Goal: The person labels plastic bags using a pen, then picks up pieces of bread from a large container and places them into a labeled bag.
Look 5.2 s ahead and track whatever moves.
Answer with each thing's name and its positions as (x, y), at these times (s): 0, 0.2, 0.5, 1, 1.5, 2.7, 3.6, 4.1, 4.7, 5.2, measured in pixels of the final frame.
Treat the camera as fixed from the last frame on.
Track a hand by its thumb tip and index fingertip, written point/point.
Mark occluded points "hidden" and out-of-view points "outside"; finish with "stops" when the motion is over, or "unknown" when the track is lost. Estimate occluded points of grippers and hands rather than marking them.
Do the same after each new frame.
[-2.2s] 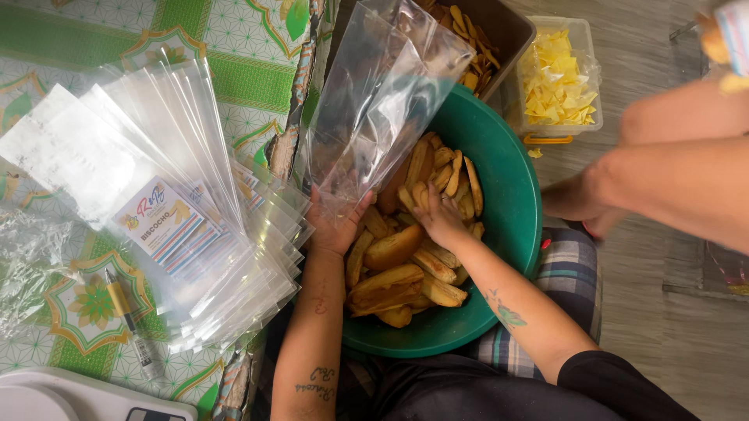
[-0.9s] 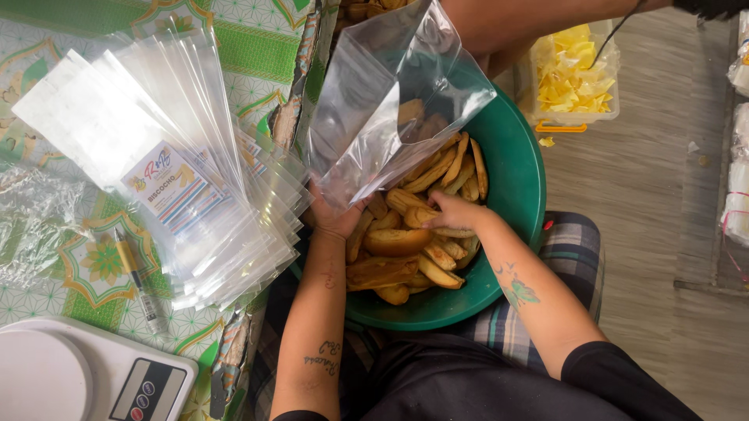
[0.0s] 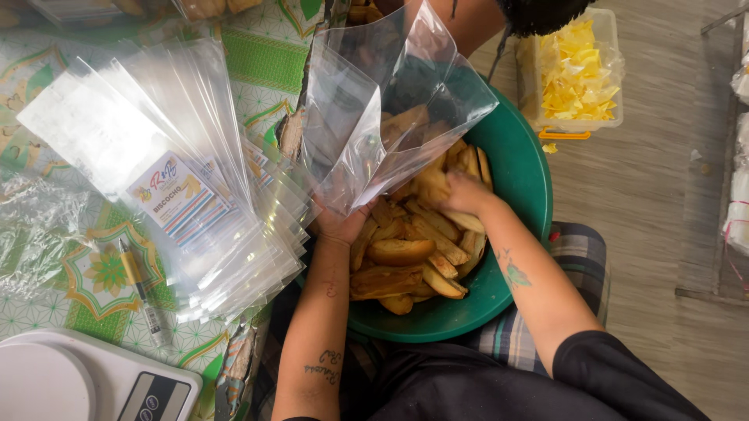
clear plastic bag: (386, 108) (386, 110) (390, 112) (385, 106) (384, 104) (391, 106) (391, 108) (409, 110) (421, 147) (477, 221)
stack of toasted bread slices: hidden hidden hidden hidden hidden (418, 196) (453, 180) (448, 189) (572, 153) (442, 227)
left hand: (314, 181)/(347, 163) (315, 180)/(349, 163) (313, 179)/(349, 164) (309, 179)/(345, 159) (308, 179)/(344, 157) (313, 179)/(348, 158) (310, 178)/(344, 158) (321, 179)/(347, 148) (328, 183)/(348, 151) (375, 215)/(393, 174)
right hand: (431, 206)/(445, 177) (439, 226)/(444, 195) (455, 220)/(439, 192) (447, 245)/(438, 195) (428, 213)/(437, 187) (421, 206)/(425, 178) (447, 200)/(473, 165) (440, 218)/(469, 172) (566, 182)/(544, 110) (445, 249)/(434, 193)

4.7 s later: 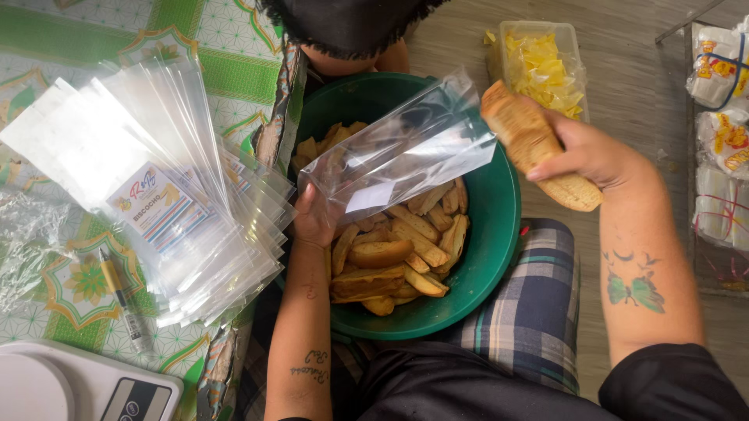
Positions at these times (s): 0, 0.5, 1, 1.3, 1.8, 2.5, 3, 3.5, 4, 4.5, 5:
clear plastic bag: (400, 150) (456, 217) (444, 211) (441, 205) (417, 157) (414, 152) stops
stack of toasted bread slices: (538, 146) (422, 224) (394, 206) (387, 208) (374, 188) stops
stack of toasted bread slices: hidden hidden hidden hidden hidden hidden hidden hidden (370, 300) (385, 247) (436, 223)
left hand: (311, 188)/(330, 157) (359, 216)/(376, 177) (342, 191)/(360, 176) (338, 195)/(357, 179) (301, 184)/(333, 168) stops
right hand: (534, 174)/(510, 108) (427, 245)/(413, 191) (405, 243)/(380, 175) (411, 235)/(379, 188) (388, 266)/(376, 228) (416, 227)/(431, 219) (411, 244)/(412, 226) (405, 218)/(409, 191) (390, 318)/(377, 275) (404, 266)/(402, 227) (426, 213)/(429, 192)

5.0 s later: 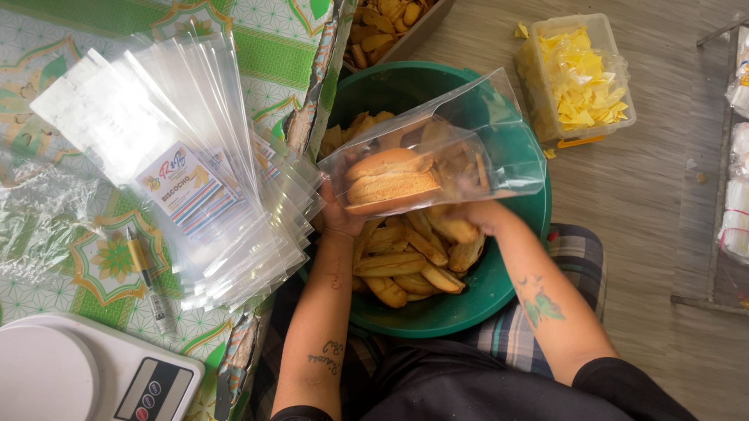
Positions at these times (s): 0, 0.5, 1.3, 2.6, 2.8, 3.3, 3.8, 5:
stack of toasted bread slices: (452, 222) (426, 235) (407, 279) (391, 289) (397, 282) (424, 234) (393, 274) (392, 291)
right hand: (443, 211)/(447, 190) (422, 242)/(410, 212) (408, 291)/(393, 252) (386, 300)/(378, 265) (390, 292)/(384, 271) (411, 234)/(411, 206) (385, 288)/(388, 265) (393, 307)/(379, 275)

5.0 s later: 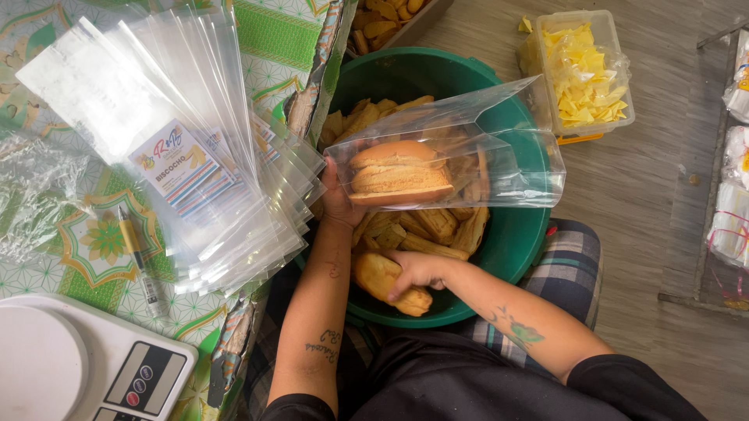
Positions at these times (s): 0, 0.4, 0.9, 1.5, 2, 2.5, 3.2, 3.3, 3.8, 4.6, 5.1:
clear plastic bag: (448, 152) (447, 154) (445, 152) (448, 157) (440, 153) (429, 160) (421, 151) (422, 145) (417, 155) (422, 146) (423, 164)
stack of toasted bread slices: (391, 283) (426, 230) (407, 233) (380, 232) (442, 229) (558, 174) (570, 156) (582, 163) (546, 174) (555, 155) (563, 157)
left hand: (326, 156)/(361, 142) (324, 156)/(360, 144) (325, 154)/(361, 142) (331, 155)/(367, 143) (326, 154)/(358, 142) (329, 153)/(358, 143) (324, 153)/(353, 144) (322, 152)/(354, 142) (326, 151)/(362, 149) (327, 152)/(370, 156) (331, 152)/(371, 159)
right hand: (391, 299)/(378, 267) (418, 221)/(422, 202) (399, 238)/(415, 198) (382, 255)/(401, 203) (438, 246)/(442, 195) (546, 207)/(572, 125) (559, 191)/(593, 98) (579, 201)/(574, 114) (562, 210)/(553, 129) (558, 192)/(570, 107) (565, 198)/(572, 108)

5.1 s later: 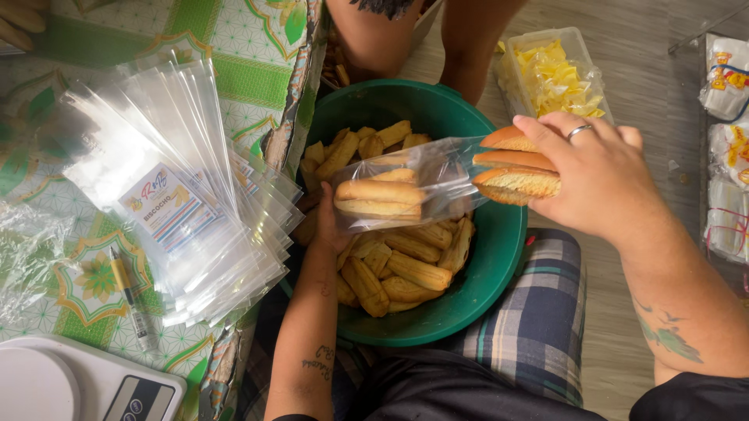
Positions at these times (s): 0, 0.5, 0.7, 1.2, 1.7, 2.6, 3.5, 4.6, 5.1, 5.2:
clear plastic bag: (407, 184) (417, 192) (432, 197) (441, 233) (452, 241) (416, 184) (427, 216) (458, 235) (463, 229) (465, 239)
stack of toasted bread slices: (379, 196) (383, 207) (391, 209) (395, 212) (396, 210) (371, 184) (395, 195) (409, 206) (413, 201) (412, 210)
stack of toasted bread slices: (521, 166) (507, 202) (517, 163) (439, 233) (409, 253) (376, 213) (395, 230) (412, 255) (416, 248) (417, 254)
left hand: (318, 181)/(358, 183) (326, 185)/(363, 192) (337, 186)/(372, 197) (346, 187)/(380, 190) (366, 205)/(382, 187) (309, 182)/(352, 169) (310, 193)/(353, 158) (356, 223)/(376, 199) (366, 244)/(366, 197) (369, 246)/(368, 198)
right hand: (529, 204)/(520, 122) (522, 239)/(488, 160) (525, 198)/(512, 120) (450, 259)/(424, 208) (413, 248)/(405, 202) (405, 233)/(395, 216) (433, 254)/(416, 223) (455, 253)/(449, 258) (453, 227)/(461, 211) (461, 214)/(460, 220)

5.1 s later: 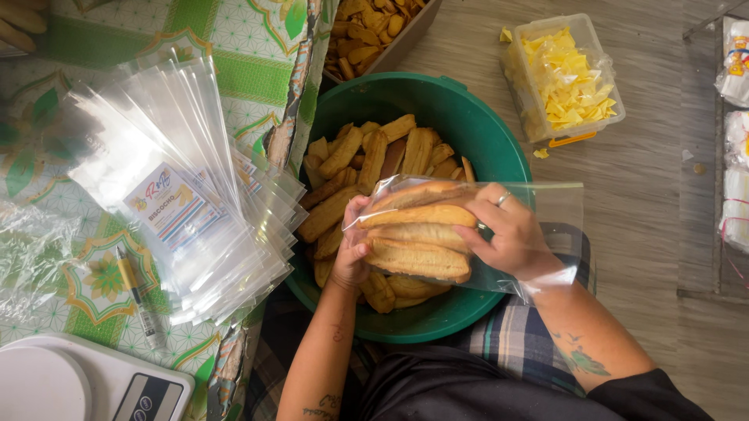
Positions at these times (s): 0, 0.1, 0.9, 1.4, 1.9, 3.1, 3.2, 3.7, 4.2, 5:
clear plastic bag: (466, 234) (468, 244) (466, 249) (466, 241) (471, 249) (396, 147) (393, 149) (392, 147) stops
stack of toasted bread slices: (415, 205) (415, 213) (426, 229) (424, 218) (433, 228) (342, 172) (340, 174) (337, 173) stops
stack of toasted bread slices: (418, 251) (419, 258) (424, 266) (430, 259) (428, 267) (367, 202) (363, 205) stops
left hand: (368, 247)/(368, 199) (371, 249)/(370, 200) (365, 244)/(389, 194) (373, 250)/(379, 189) (369, 235)/(387, 194) (309, 213)/(333, 180) stops
right hand: (456, 231)/(464, 215) (464, 218)/(463, 224) (463, 226)/(466, 224) (472, 226)/(467, 204) (493, 235)/(475, 230) (402, 245)/(429, 205) (401, 254)/(424, 207) (407, 254)/(411, 206) (430, 228)/(436, 203) (407, 238)/(422, 208)

